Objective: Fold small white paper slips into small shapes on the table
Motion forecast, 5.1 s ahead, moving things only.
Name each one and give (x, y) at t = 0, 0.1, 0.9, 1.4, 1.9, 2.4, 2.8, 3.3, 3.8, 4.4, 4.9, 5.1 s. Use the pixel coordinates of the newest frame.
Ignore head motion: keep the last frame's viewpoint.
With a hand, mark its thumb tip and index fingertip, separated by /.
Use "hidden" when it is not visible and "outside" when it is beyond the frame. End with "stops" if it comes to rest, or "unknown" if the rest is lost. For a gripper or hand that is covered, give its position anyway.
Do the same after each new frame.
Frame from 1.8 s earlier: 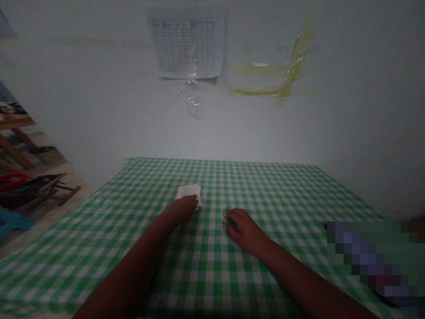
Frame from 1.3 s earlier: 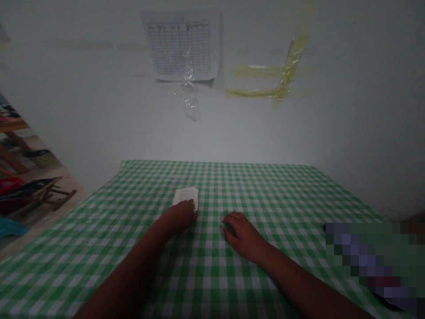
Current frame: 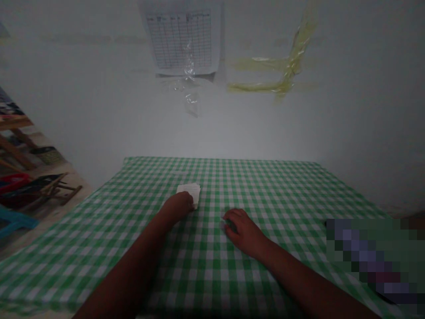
small white paper slip: (189, 193) (189, 194) (191, 196) (189, 195) (190, 197) (206, 196) (227, 209) (228, 223) (234, 221) (235, 218) (234, 215) (233, 216)
left hand: (192, 207)/(190, 206) (191, 208)/(191, 205) (191, 198)/(189, 201) (196, 210)/(190, 210) (191, 208)/(190, 210) (206, 204)/(205, 206) (223, 222)/(222, 222) (218, 219)/(223, 216) (224, 223)/(226, 217) (223, 227)/(229, 226) (225, 227)/(228, 223) (225, 227)/(228, 222)
right hand: (226, 226)/(221, 220) (226, 226)/(221, 220) (226, 226)/(222, 220) (227, 226)/(223, 219) (227, 227)/(223, 221) (231, 220)/(226, 210) (229, 222)/(224, 218) (240, 222)/(234, 222) (246, 229)/(238, 225) (248, 221)/(241, 222) (247, 217)/(238, 216) (245, 219)/(236, 218)

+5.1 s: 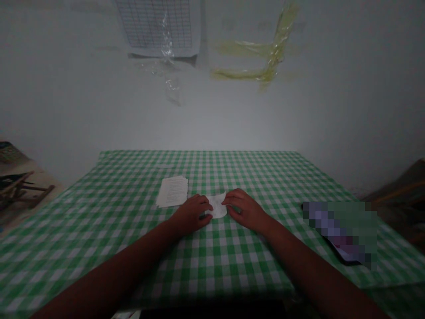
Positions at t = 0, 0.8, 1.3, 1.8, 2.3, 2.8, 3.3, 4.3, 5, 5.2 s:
left hand: (210, 217)/(213, 212) (210, 217)/(211, 208) (205, 215)/(212, 207) (204, 215)/(211, 206) (205, 215)/(209, 206) stops
right hand: (229, 208)/(221, 207) (224, 213)/(218, 210) (223, 214)/(218, 211) (222, 215)/(215, 204) (220, 219)/(213, 213) (220, 223)/(211, 214) (219, 226)/(210, 215) (217, 230)/(208, 217) stops

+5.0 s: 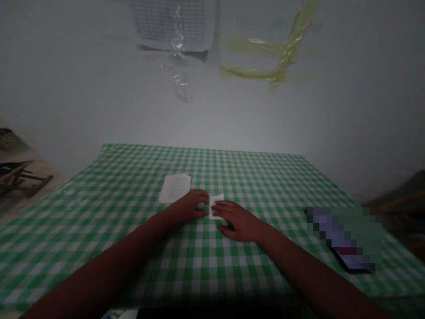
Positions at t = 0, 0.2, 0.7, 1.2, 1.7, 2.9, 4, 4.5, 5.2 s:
left hand: (206, 213)/(210, 206) (206, 214)/(210, 206) (207, 215)/(210, 206) (209, 217)/(209, 207) (209, 215)/(209, 205) (209, 214)/(210, 205) (211, 216)/(216, 211) (211, 216)/(215, 211) (216, 218)/(216, 210)
right hand: (220, 230)/(212, 217) (220, 230)/(212, 216) (221, 230)/(212, 216) (225, 222)/(215, 215) (225, 218)/(219, 215) (225, 218)/(220, 217) (230, 221)/(222, 222) (235, 219)/(227, 223) (232, 216)/(223, 217)

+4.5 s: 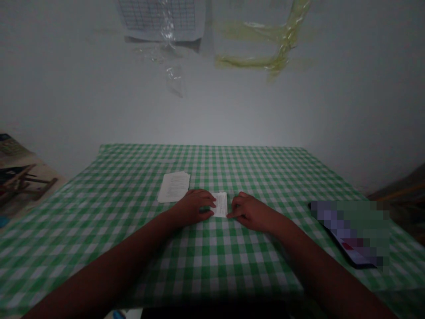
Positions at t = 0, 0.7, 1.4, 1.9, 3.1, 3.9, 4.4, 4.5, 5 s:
right hand: (236, 217)/(228, 220) (233, 214)/(224, 215) (229, 200)/(227, 198) (225, 220)/(227, 213) (226, 219)/(233, 214) (226, 219)/(233, 217) (232, 208)/(239, 209) (228, 216)/(235, 215) (235, 199)/(242, 202)

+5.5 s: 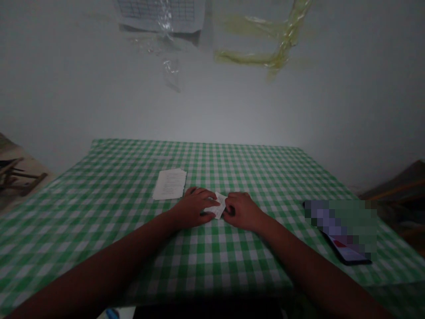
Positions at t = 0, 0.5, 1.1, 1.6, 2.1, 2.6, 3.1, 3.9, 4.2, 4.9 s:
right hand: (225, 215)/(230, 214) (223, 218)/(228, 218) (228, 206)/(233, 208) (230, 201)/(235, 205) (222, 217)/(228, 218) (223, 218)/(228, 218) (223, 215)/(228, 215) (229, 201)/(234, 204) (228, 202)/(233, 206) (223, 217)/(229, 217)

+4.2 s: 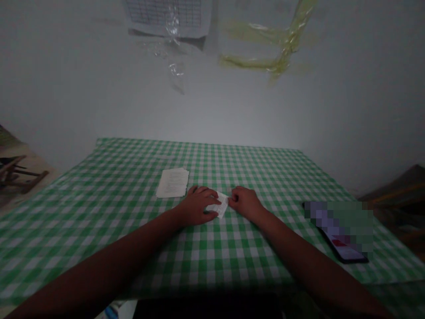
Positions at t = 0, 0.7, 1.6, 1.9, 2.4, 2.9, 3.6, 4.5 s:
left hand: (216, 216)/(221, 205) (216, 216)/(221, 206) (217, 213)/(220, 207) (219, 218)/(221, 205) (218, 217)/(223, 205) (206, 212)/(218, 214) (214, 209)/(217, 205) (212, 207)/(215, 205)
right hand: (229, 202)/(234, 205) (224, 216)/(230, 216) (228, 205)/(229, 206) (228, 204)/(231, 204) (233, 197)/(237, 200) (234, 196)/(232, 196) (221, 210)/(219, 206) (220, 206)/(222, 209)

